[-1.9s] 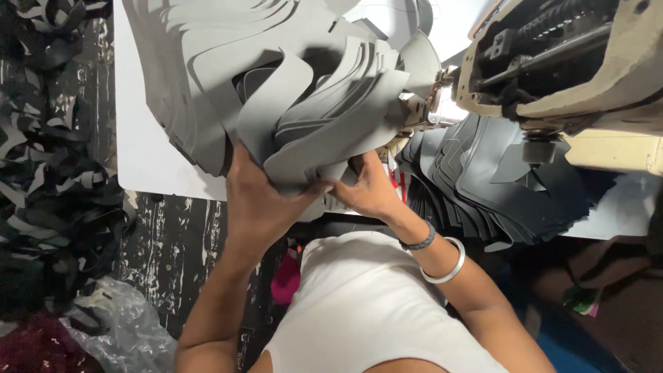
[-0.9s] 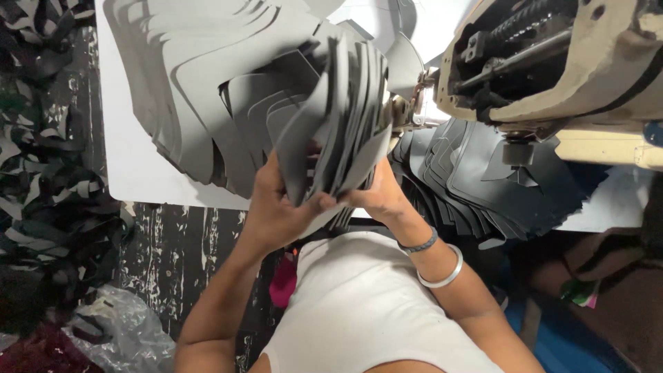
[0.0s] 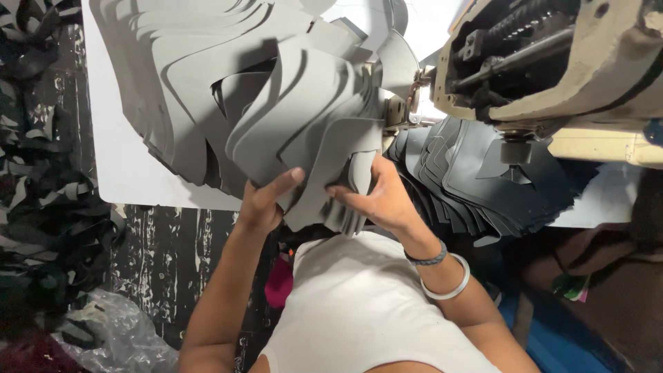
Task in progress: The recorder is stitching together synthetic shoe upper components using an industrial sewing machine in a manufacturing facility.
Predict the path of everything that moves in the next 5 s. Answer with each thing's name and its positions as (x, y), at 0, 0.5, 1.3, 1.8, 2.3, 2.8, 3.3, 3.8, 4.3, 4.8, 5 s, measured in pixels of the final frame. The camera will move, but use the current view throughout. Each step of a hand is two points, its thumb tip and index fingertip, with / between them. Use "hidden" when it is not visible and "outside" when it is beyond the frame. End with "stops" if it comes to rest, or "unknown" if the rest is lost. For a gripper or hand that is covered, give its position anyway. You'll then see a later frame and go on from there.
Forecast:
stack of light grey shoe upper pieces: (316, 135) (305, 135) (334, 146) (363, 146) (343, 147) (299, 126) (268, 122) (256, 109) stops
light grey curved shoe piece: hidden hidden hidden hidden hidden hidden hidden hidden (321, 101) (325, 125) (389, 155)
dark grey lining piece: hidden hidden hidden hidden hidden hidden hidden hidden hidden (489, 176) (425, 165)
left hand: (305, 178)/(302, 145) (288, 177)/(266, 141) (330, 186)/(323, 165) (297, 180)/(295, 165) (338, 208)/(333, 174) (280, 210)/(270, 161) (225, 93)/(166, 46) (293, 124)/(285, 110) (292, 104)/(284, 111) (298, 155)/(303, 144) (366, 187)/(370, 176)
right hand: (332, 196)/(333, 166) (354, 196)/(349, 171) (354, 198)/(355, 161) (350, 204)/(349, 167) (342, 219)/(340, 193) (296, 221)/(305, 174) (294, 179)/(300, 143) (458, 176)/(476, 175) (526, 165)/(545, 157) (505, 172)/(511, 171) (441, 185)/(442, 176)

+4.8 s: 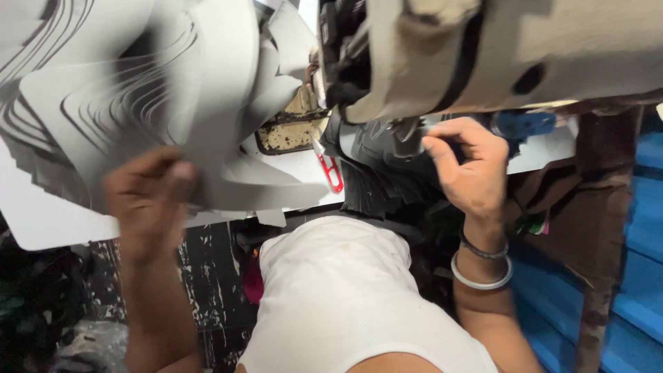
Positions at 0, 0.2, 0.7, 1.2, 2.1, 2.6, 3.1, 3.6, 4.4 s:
light grey curved shoe piece: (212, 130) (291, 147) (297, 159) (289, 175) (289, 196) (267, 182) (272, 149) (287, 111) (287, 101)
dark grey lining piece: (414, 143) (338, 148) (319, 227) hidden hidden hidden hidden hidden (287, 140)
left hand: (188, 170)/(192, 157) (275, 188)/(279, 174) (294, 199)/(300, 185) (286, 186)/(281, 166) (297, 154)/(298, 128) (278, 132)/(284, 103) (280, 89)/(271, 51) (293, 155)/(297, 141) (279, 89)/(256, 52)
right hand: (430, 135)/(436, 133) (359, 166)/(358, 157) (340, 197)/(328, 195) (326, 214)/(320, 203) (305, 258)/(301, 249) (273, 240)/(270, 230) (302, 211)/(297, 202) (334, 153)/(330, 145) (318, 142)/(322, 120)

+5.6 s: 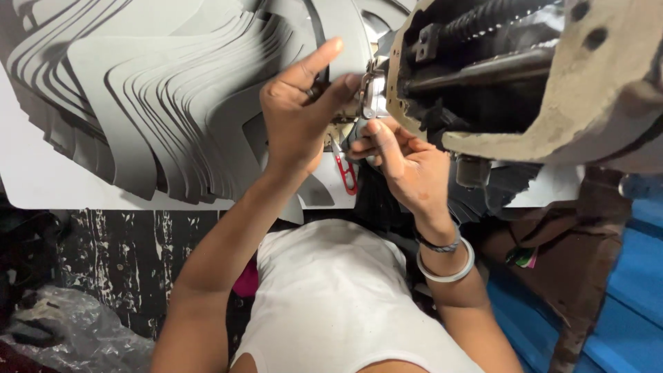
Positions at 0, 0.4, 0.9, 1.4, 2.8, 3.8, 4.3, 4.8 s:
light grey curved shoe piece: hidden hidden (314, 168) (335, 191) (329, 197) (346, 134) (353, 106) (358, 112)
dark grey lining piece: hidden (429, 162) (362, 166) hidden hidden (326, 84) (331, 62) (344, 137)
left hand: (352, 84)/(341, 46) (225, 118)/(223, 102) (298, 159)/(301, 144) (327, 173)/(336, 155) (351, 153)/(354, 123) (338, 127)/(346, 108) (347, 156)/(345, 148) (349, 94)/(330, 50)
right hand: (381, 127)/(368, 128) (439, 171)/(455, 164) (388, 171)/(386, 162) (363, 235)/(356, 229) (321, 265)/(319, 253) (368, 196)/(361, 186) (421, 127)/(391, 122) (371, 163)/(375, 134)

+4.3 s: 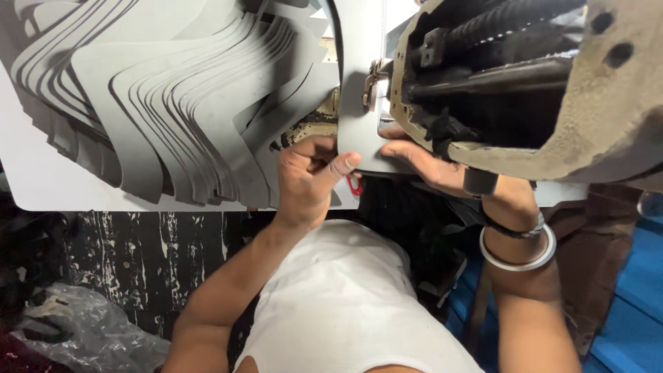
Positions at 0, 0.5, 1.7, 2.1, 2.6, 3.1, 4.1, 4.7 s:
light grey curved shoe piece: (358, 109) (365, 115) (352, 50) stops
light grey curved shoe piece: hidden hidden hidden hidden (299, 120) (309, 157) (337, 171) (350, 198)
dark grey lining piece: (336, 62) (349, 141) hidden hidden hidden hidden hidden hidden
dark grey lining piece: hidden hidden hidden hidden (434, 175) (379, 155) hidden (329, 165)
left hand: (352, 159)/(350, 151) (355, 97)/(335, 51) (355, 91)/(346, 54) (288, 128)/(272, 127) (295, 136)/(280, 119) (301, 146)/(307, 145) (336, 174)/(336, 161) (361, 170)/(355, 135)
right hand: (429, 129)/(398, 125) (377, 166)/(381, 137) (378, 127)/(366, 131) (436, 168)/(467, 157) (471, 173)/(478, 162) (403, 163)/(405, 151) (360, 234)/(361, 225) (354, 267)/(359, 259)

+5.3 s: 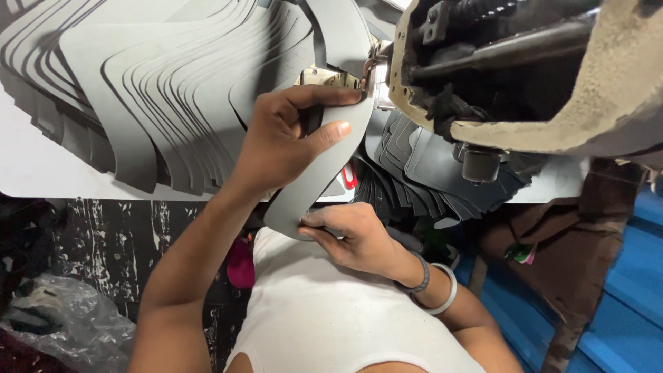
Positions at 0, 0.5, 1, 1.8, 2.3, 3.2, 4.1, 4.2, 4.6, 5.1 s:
light grey curved shoe piece: (323, 166) (341, 132) (356, 103) (357, 101) (357, 80) (343, 26) stops
light grey curved shoe piece: hidden hidden hidden hidden hidden hidden (279, 107) (287, 137) (343, 144) (345, 172)
dark grey lining piece: (325, 114) (321, 76) (331, 53) (340, 130) (338, 57) hidden hidden hidden hidden hidden
dark grey lining piece: hidden hidden hidden hidden hidden hidden (409, 150) (381, 143) (345, 202) hidden
left hand: (344, 128)/(353, 96) (356, 77)/(346, 28) (345, 150)/(350, 138) (351, 90)/(331, 36) (332, 135)/(337, 118) (333, 48)/(324, 26) (297, 91)/(283, 101) (289, 106)/(286, 123) (330, 160)/(344, 161) (345, 145)/(340, 125)
right hand: (305, 235)/(305, 226) (349, 207)/(343, 197) (388, 158)/(380, 144) (371, 146)/(378, 128) (354, 160)/(356, 154) (430, 129)/(435, 125) (440, 147)/(447, 152) (407, 151)/(411, 142) (368, 173)/(361, 169) (352, 236)/(360, 230)

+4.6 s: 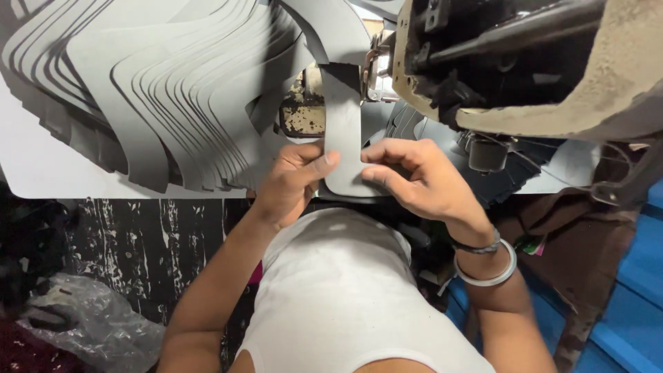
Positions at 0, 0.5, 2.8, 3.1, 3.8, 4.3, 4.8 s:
light grey curved shoe piece: (344, 140) (347, 168) (352, 74) (365, 90) (358, 69) (351, 19) (328, 12)
dark grey lining piece: (347, 198) hidden (342, 31) (349, 117) (335, 43) hidden hidden
left hand: (331, 156)/(346, 157) (345, 141)/(340, 121) (350, 105)/(347, 92) (355, 73)/(336, 24) (334, 124)/(343, 104) (352, 75)/(349, 37) (308, 79)/(282, 51)
right hand: (370, 169)/(362, 164) (355, 232)/(364, 226) (423, 109)/(381, 100) (391, 138)/(385, 120) (357, 150)/(354, 150) (373, 107)/(357, 112) (438, 143)/(436, 139)

